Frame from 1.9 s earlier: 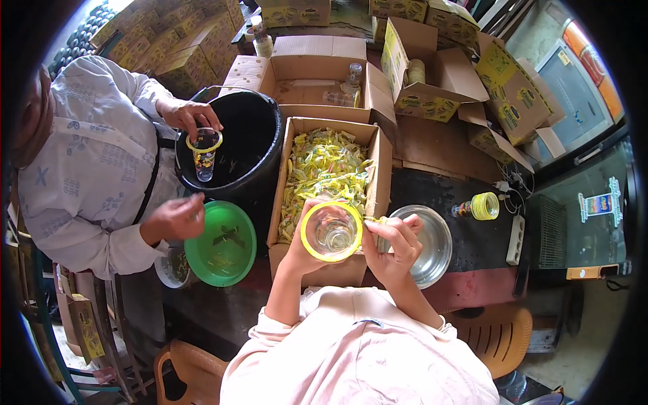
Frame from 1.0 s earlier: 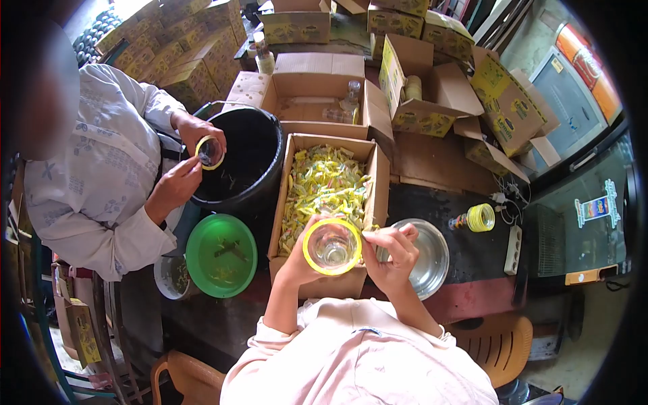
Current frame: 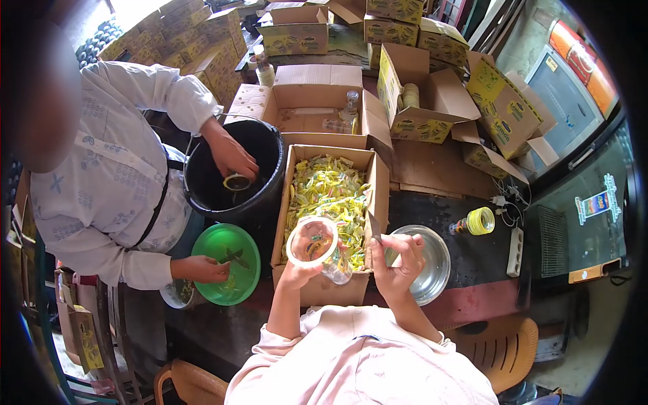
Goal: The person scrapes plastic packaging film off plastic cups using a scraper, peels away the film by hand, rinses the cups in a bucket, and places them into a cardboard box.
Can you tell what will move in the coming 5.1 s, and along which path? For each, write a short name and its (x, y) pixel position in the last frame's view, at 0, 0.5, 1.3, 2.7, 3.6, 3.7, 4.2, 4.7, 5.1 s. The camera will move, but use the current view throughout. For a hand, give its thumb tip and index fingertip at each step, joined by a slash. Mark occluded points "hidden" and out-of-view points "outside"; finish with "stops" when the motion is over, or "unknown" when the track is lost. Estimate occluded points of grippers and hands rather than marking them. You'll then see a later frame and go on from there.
clear plastic cup with yellow rim: (318, 248) (324, 252) (330, 250) (337, 261) (340, 268) (341, 269) (332, 268) (318, 277) (321, 285)
flat metal scraper blade: (376, 231) (360, 252) (351, 258) (360, 253) (356, 259) (356, 259) (377, 232) (354, 275) (354, 280)
left hand: (322, 269)/(325, 225) (315, 268)/(327, 227) (350, 272)/(331, 229) (354, 281)/(339, 240) (351, 286)/(342, 245) (352, 288)/(343, 247) (341, 285)/(328, 244) (333, 298)/(318, 259) (334, 307)/(323, 267)
right hand: (374, 241)/(380, 241) (367, 261)/(372, 262) (362, 265)/(362, 273) (369, 258)/(373, 264) unknown

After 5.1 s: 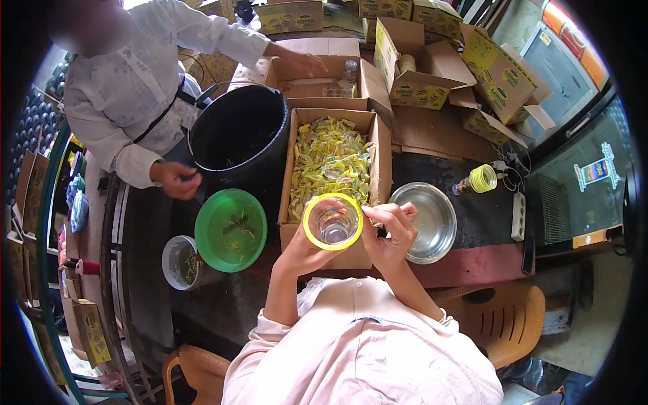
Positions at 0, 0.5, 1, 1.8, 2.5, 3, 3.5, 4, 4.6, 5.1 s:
clear plastic cup with yellow rim: (333, 222) (333, 223) (332, 236) (331, 245) (307, 245) (310, 235) (333, 238) (259, 125) (262, 131) (317, 144)
flat metal scraper blade: (368, 209) (369, 183) (368, 229) (375, 205) (390, 234) (393, 229) (418, 243) (412, 220) (412, 207) (428, 210)
left hand: (347, 246)/(334, 201) (344, 248)/(333, 203) (346, 265)/(332, 215) (343, 274)/(333, 228) (320, 264)/(307, 227) (331, 258)/(310, 222) (354, 252)/(334, 219) (226, 124)/(251, 107) (241, 125)/(264, 113) (309, 142)/(330, 136)
right hand: (360, 214)/(363, 212) (369, 201)/(374, 197) (361, 237)/(366, 239) (377, 224)/(382, 217) (391, 243)/(397, 232) (404, 237)/(405, 236) (415, 244)/(417, 245) (412, 223)/(414, 224) (413, 212)/(415, 211) (429, 219)/(434, 220)

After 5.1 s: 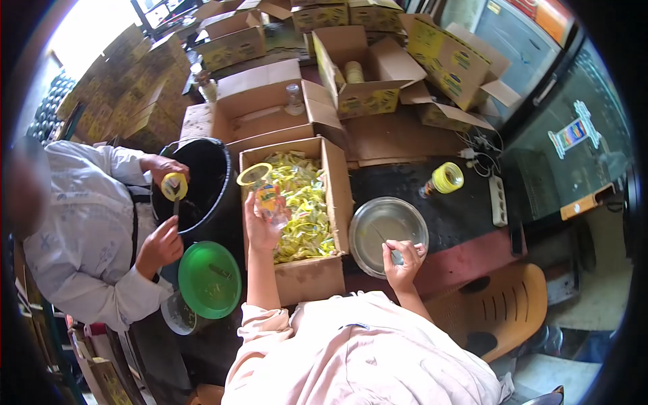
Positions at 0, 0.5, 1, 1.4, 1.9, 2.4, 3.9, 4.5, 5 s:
clear plastic cup with yellow rim: (263, 190) (442, 151) (453, 172) (446, 178) stops
flat metal scraper blade: (382, 237) (458, 272) (485, 280) (484, 273) (482, 262) (481, 260) (383, 222) (388, 188) (390, 189)
left hand: (250, 196)/(270, 184) (455, 176)/(443, 133) (461, 187)/(453, 147) (472, 185)/(466, 134) (458, 184)/(461, 168) (456, 189)/(458, 155) (290, 122)/(271, 108) (302, 96)/(289, 83) (293, 99)/(281, 92)
right hand: (385, 245)/(389, 246) (456, 278)/(461, 278) (484, 290)/(487, 290) (483, 282)/(487, 283) (480, 272)/(485, 272) (480, 270)/(484, 269) (385, 231)/(389, 229) (390, 198)/(393, 194) (392, 199)/(396, 195)

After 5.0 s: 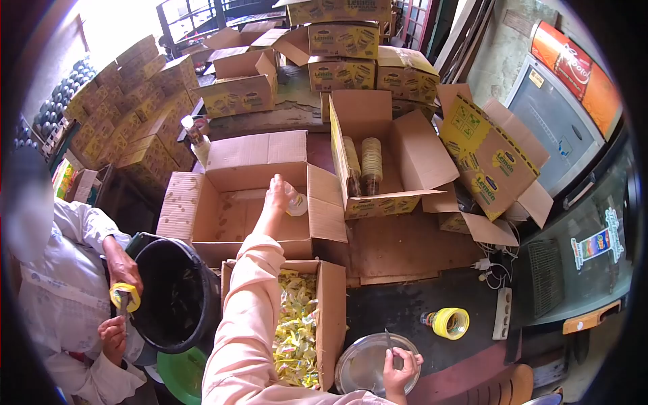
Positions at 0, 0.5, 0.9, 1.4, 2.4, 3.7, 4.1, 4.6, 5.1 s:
flat metal scraper blade: (389, 341) (396, 360) (363, 359) (329, 368) outside outside outside outside outside
clear plastic cup with lemon film lid: (294, 201) (288, 250) outside outside outside outside outside outside outside
left hand: (294, 190)/(281, 179) (251, 259)/(255, 251) outside outside outside outside outside/(277, 402) outside/(261, 402) outside/(268, 402)
right hand: (389, 352)/(394, 352) (386, 377)/(396, 363) (366, 376)/(373, 364) (326, 381)/(336, 370) outside outside outside outside outside

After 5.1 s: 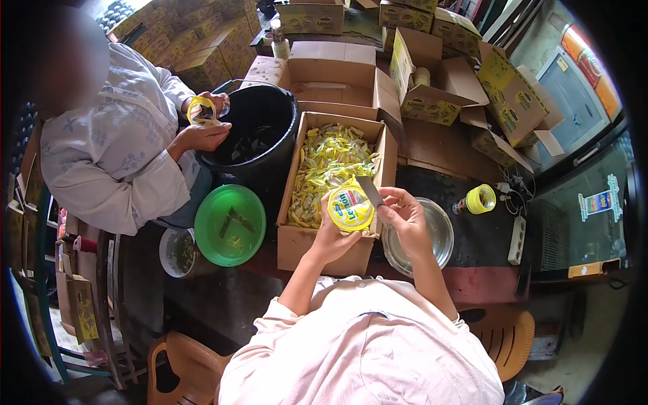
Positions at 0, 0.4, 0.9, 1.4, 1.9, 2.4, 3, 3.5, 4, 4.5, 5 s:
flat metal scraper blade: (370, 191) (369, 185) (353, 202) (353, 202) (354, 204) (357, 209) (409, 214) (398, 219) (400, 221) (405, 227) (406, 229)
clear plastic cup with lemon film lid: (350, 209) (353, 210) (353, 208) (354, 208) (353, 207) (353, 206) (339, 199) (288, 153) (258, 128) (238, 137) (236, 117)
left hand: (363, 230)/(346, 194) (368, 224)/(338, 197) (369, 222)/(335, 198) (368, 222)/(337, 198) (370, 222)/(336, 197) (370, 220)/(335, 196) (356, 210)/(321, 189) (310, 158)/(270, 149) (274, 135)/(235, 116) (260, 151)/(250, 114) (261, 124)/(259, 111)
right hand: (379, 209)/(378, 191) (381, 203)/(379, 187) (373, 221)/(363, 210) (374, 221)/(360, 210) (377, 224)/(361, 212) (383, 226)/(366, 217) (421, 233)/(416, 219) (409, 235)/(407, 220) (410, 234)/(408, 222) (415, 241)/(413, 229) (415, 240)/(413, 228)

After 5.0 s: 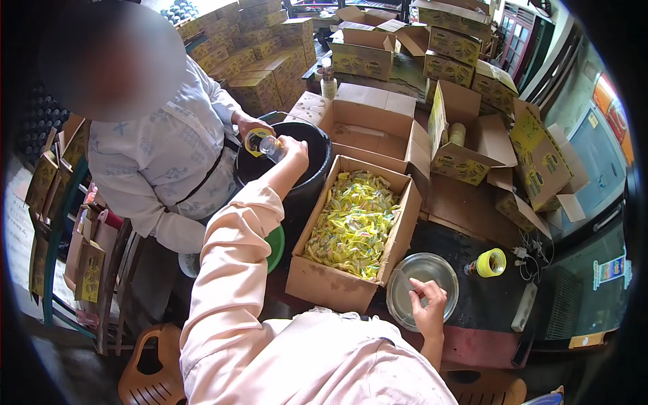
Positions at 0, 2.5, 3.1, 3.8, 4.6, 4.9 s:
clear plastic cup with lemon film lid: (274, 149) (281, 160) (287, 156) (287, 175) stops
left hand: (296, 160)/(296, 148) (282, 179)/(287, 146) (284, 163)/(281, 152) (287, 182)/(284, 179) (287, 181)/(282, 177) (288, 173)/(283, 170)

